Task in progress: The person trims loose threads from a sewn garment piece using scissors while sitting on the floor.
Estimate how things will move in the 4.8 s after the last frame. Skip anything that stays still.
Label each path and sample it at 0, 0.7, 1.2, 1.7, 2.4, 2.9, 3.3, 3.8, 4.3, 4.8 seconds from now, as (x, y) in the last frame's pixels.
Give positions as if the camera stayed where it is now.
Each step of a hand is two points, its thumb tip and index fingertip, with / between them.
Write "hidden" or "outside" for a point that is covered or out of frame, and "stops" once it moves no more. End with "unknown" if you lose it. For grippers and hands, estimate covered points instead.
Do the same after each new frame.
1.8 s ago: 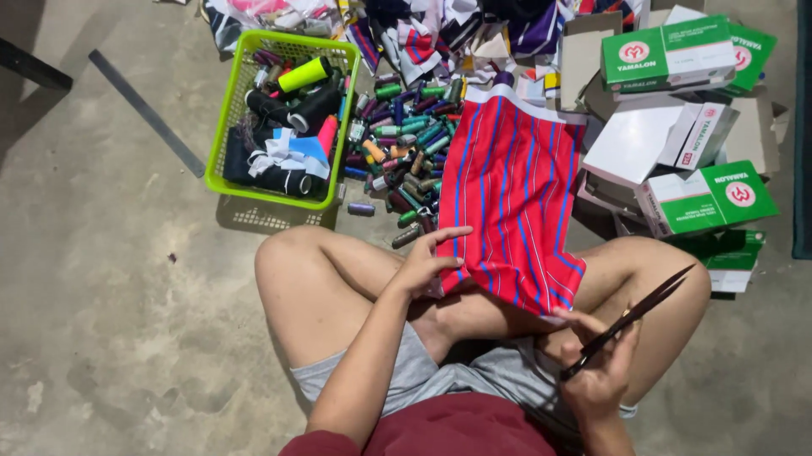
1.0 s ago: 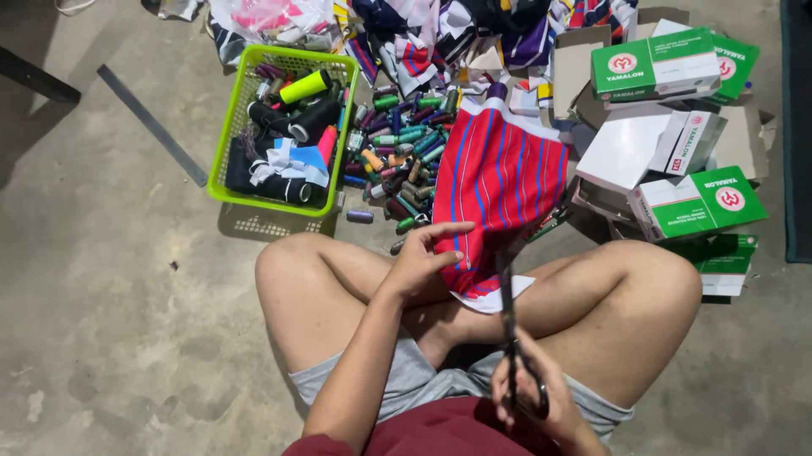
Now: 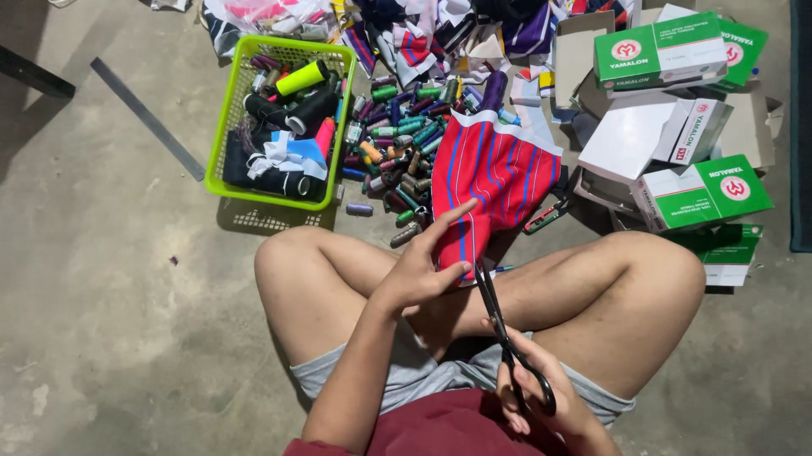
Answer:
red fabric piece with blue stripes: (488, 187) (479, 192) (478, 206) stops
left hand: (464, 267)/(476, 202) (465, 275)/(484, 224) (469, 292)/(484, 219) (471, 294)/(477, 213) (485, 284)/(490, 237) (483, 287)/(486, 235) stops
right hand: (513, 369)/(484, 324) (489, 378)/(478, 316) (483, 382)/(479, 311) (476, 380)/(479, 311) (494, 384)/(483, 314) (488, 388)/(479, 316) (484, 386)/(477, 316) (482, 381)/(480, 314) (475, 380)/(480, 313) (473, 375)/(481, 312)

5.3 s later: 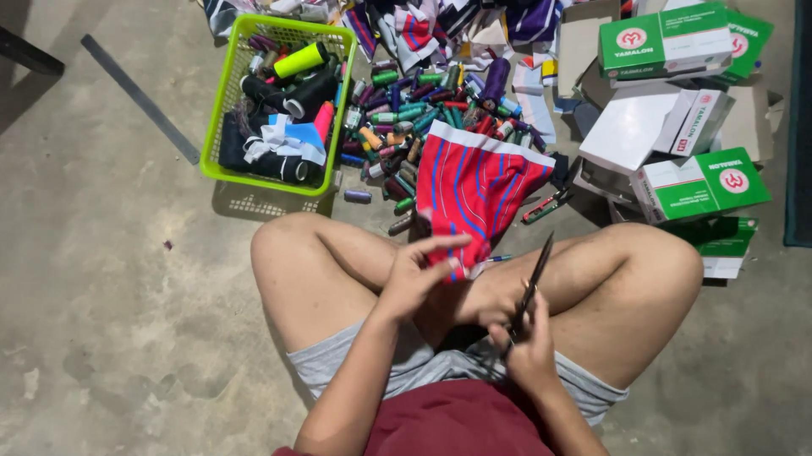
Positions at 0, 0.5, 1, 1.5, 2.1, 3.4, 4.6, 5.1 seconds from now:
red fabric piece with blue stripes: (476, 194) (473, 195) (527, 84) (477, 223) (476, 231) (470, 232) stops
black scissors: (525, 301) (512, 192) (727, 195) (528, 282) (540, 278) (489, 271) (482, 278) (480, 277)
left hand: (460, 261)/(468, 239) (444, 200)/(445, 197) (481, 218)/(506, 133) (445, 280)/(457, 262) (446, 277)/(453, 275) stops
right hand: (491, 328)/(523, 285) (505, 206)/(512, 169) (661, 201)/(780, 139) (522, 313)/(528, 265) (513, 300)/(540, 255) (471, 291)/(486, 254) (465, 299)/(480, 258) (464, 302)/(476, 259)

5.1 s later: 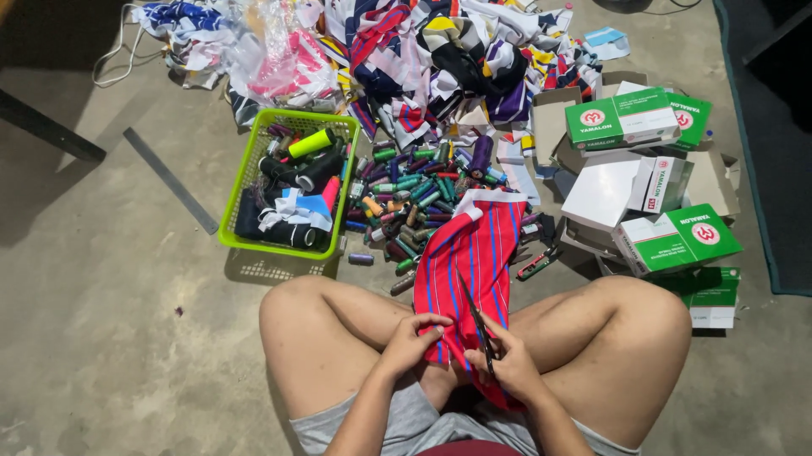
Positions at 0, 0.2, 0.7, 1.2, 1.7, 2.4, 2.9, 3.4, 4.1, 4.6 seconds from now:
red fabric piece with blue stripes: (467, 282) (466, 281) (466, 282) (466, 278) (466, 275) (477, 286) (478, 296) (474, 283) (476, 267) (473, 266)
black scissors: (481, 329) (477, 329) (475, 329) (475, 333) (489, 326) (500, 330) (525, 342) (512, 369) (495, 364) (495, 366)
left hand: (443, 329)/(452, 323) (444, 329)/(452, 324) (447, 329)/(451, 328) (455, 337)/(455, 321) (459, 342)/(455, 321) (464, 346)/(473, 333) (471, 346)/(476, 324) (476, 296)/(473, 267) (472, 294)/(475, 255) (466, 294)/(466, 247)
right hand: (466, 355)/(475, 312) (465, 359)/(472, 316) (467, 360)/(470, 315) (460, 369)/(479, 321) (487, 362)/(495, 318) (484, 359)/(501, 319) (529, 353)/(510, 346) (513, 413)/(504, 356) (492, 408)/(486, 358) (493, 414)/(489, 360)

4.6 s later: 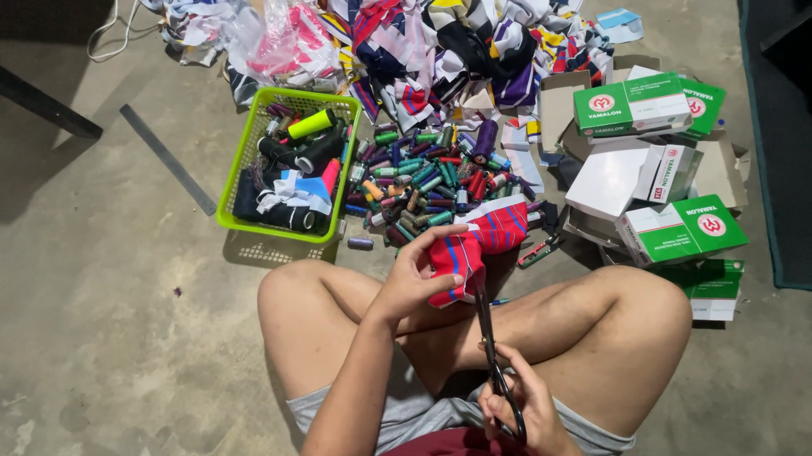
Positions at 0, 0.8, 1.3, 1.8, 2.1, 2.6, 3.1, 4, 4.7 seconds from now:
red fabric piece with blue stripes: (472, 251) (472, 264) (471, 267) (472, 270) (471, 270) (472, 271) (469, 268) (460, 254) (465, 195)
black scissors: (491, 352) (490, 355) (490, 355) (490, 355) (490, 356) (491, 357) (489, 359) (511, 212) (506, 239)
left hand: (464, 279)/(465, 231) (479, 317)/(484, 243) (482, 322)/(485, 246) (483, 324)/(486, 249) (483, 324)/(485, 249) (485, 328)/(488, 251) (469, 294)/(475, 252) (452, 206)/(455, 207) (438, 251)/(445, 239)
right hand: (487, 399)/(485, 345) (477, 393)/(482, 342) (478, 398)/(483, 345) (477, 401)/(485, 345) (478, 397)/(486, 344) (476, 399)/(488, 345) (478, 402)/(486, 353) (505, 233)/(514, 190) (502, 274)/(509, 226)

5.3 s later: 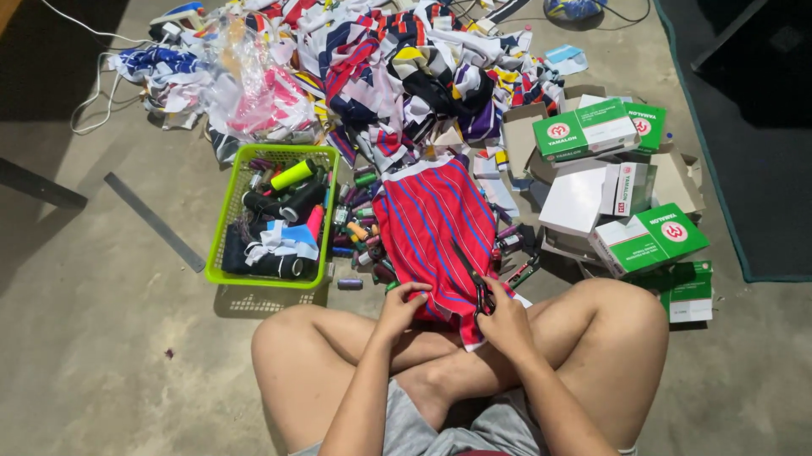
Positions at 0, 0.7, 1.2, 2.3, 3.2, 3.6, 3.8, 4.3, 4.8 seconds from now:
red fabric piece with blue stripes: (439, 243) (436, 242) (436, 242) (554, 448) (474, 327) (477, 356) (478, 353) (478, 343) (497, 327)
black scissors: (478, 281) (496, 275) (480, 278) (674, 381) (515, 373) (520, 408) (532, 408) (502, 380) (559, 325)
left hand: (426, 297)/(432, 286) (436, 304)/(439, 290) (435, 309)/(442, 300) (486, 379)/(486, 346) (444, 387)/(449, 363) (453, 393)/(454, 365) (442, 387)/(443, 363) (439, 389)/(453, 369) (470, 319)/(484, 294)
right hand: (481, 315)/(481, 278) (490, 305)/(502, 270) (476, 305)/(486, 272) (618, 397)/(663, 325) (507, 407)/(519, 357) (504, 439)/(522, 396) (510, 439)/(530, 394) (491, 415)/(511, 371) (542, 332)/(544, 316)

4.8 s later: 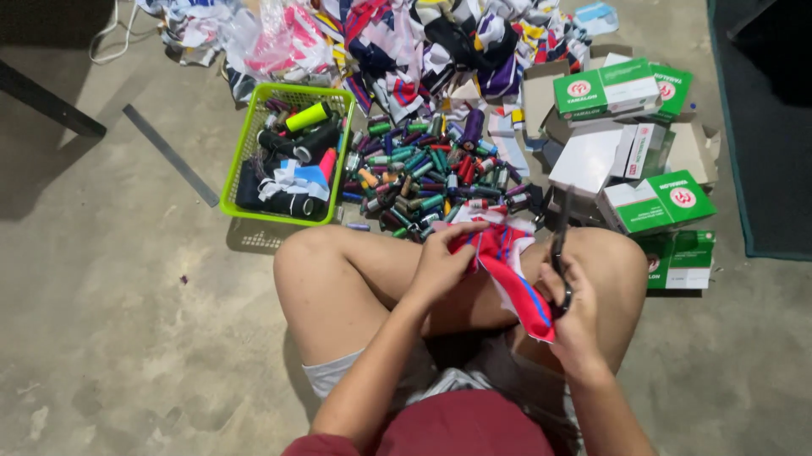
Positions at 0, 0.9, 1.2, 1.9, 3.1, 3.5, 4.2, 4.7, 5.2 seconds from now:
red fabric piece with blue stripes: (499, 260) (519, 236) (565, 205) (483, 275) (476, 240) (475, 240) (467, 248) stops
black scissors: (558, 260) (623, 176) (760, 171) (538, 348) (486, 349) stops
left hand: (473, 252)/(489, 229) (482, 203)/(494, 174) (500, 189)/(500, 149) (463, 298)/(464, 268) (462, 269)/(460, 231) (467, 271)/(463, 224) (475, 284)/(474, 233) (477, 286)/(476, 233) (479, 289)/(480, 236)
right hand: (541, 265)/(545, 252) (607, 191)/(604, 169) (720, 186)/(747, 137) (513, 377)/(529, 328) (480, 384)/(472, 340) (480, 379)/(471, 335) (466, 372)/(473, 320) (464, 371)/(470, 326) (463, 374)/(472, 330)

